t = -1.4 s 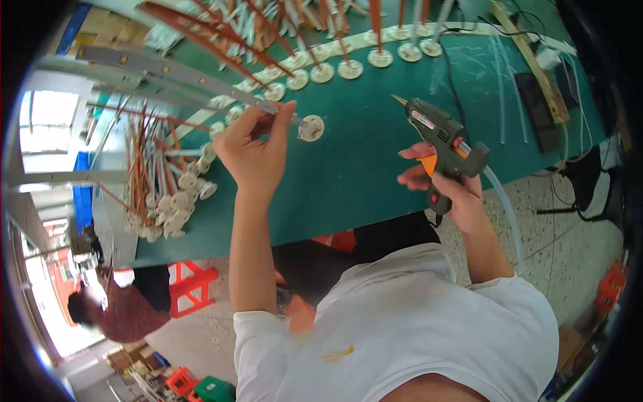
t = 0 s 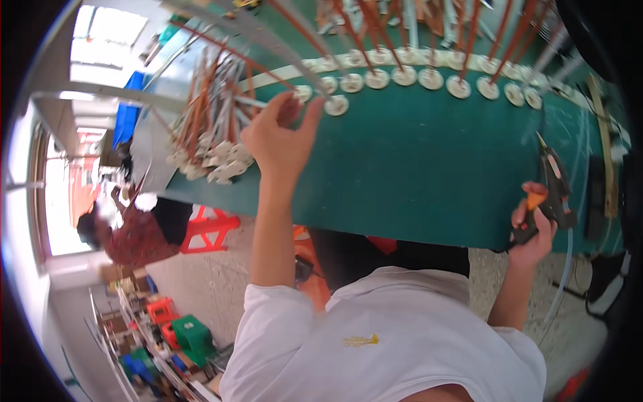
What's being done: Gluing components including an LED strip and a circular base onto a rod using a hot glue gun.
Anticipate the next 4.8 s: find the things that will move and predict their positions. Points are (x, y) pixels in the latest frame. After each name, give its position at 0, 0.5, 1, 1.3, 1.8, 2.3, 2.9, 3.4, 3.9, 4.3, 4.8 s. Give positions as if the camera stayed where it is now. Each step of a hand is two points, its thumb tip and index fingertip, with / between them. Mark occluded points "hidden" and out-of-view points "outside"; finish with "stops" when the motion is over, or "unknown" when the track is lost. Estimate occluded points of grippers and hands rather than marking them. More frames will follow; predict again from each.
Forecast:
dark green hot glue gun: (554, 189) (552, 183) (550, 190) (386, 259) (365, 242) (355, 242) stops
copper-backed LED strip rod with round white base: hidden (172, 137) (165, 176) (211, 194) (241, 182) (240, 182) (240, 181) (239, 185) (235, 184) stops
left hand: (309, 101)/(292, 100) (207, 168)/(202, 173) (207, 187)/(204, 183) (277, 201)/(273, 191) (312, 201)/(308, 196) (311, 201)/(306, 199) stops
right hand: (539, 210)/(533, 184) (536, 203)/(533, 175) (530, 207)/(529, 179) (384, 281)/(378, 264) (370, 266)/(375, 255) (363, 264)/(368, 257) (363, 260)/(369, 255) (367, 262)/(369, 255) (366, 258)/(369, 252) (365, 256)/(372, 253) (366, 259)/(366, 253)

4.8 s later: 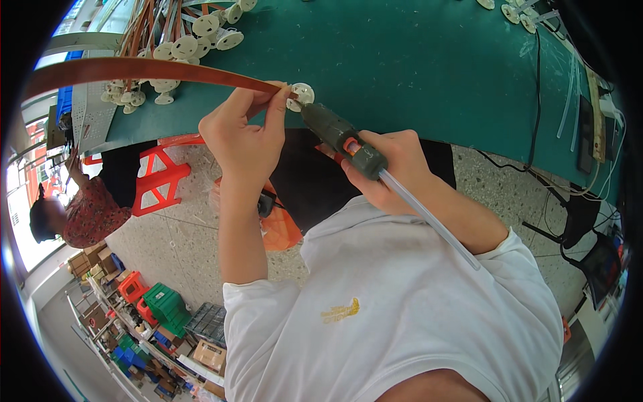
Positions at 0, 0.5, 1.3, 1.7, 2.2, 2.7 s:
copper-backed LED strip rod with round white base: (173, 70) (174, 76) (167, 83) (184, 112) (174, 75) (174, 70)
left hand: (282, 91)/(277, 87) (283, 88)/(277, 83) (277, 87)/(273, 80) (278, 84)/(270, 86) (285, 74)/(274, 74) (293, 76)/(280, 79)
right hand: (353, 164)/(351, 156) (354, 172)/(364, 161) (350, 174)/(360, 160) (350, 160)/(355, 155) (352, 163)/(351, 155) (355, 169)/(364, 163)

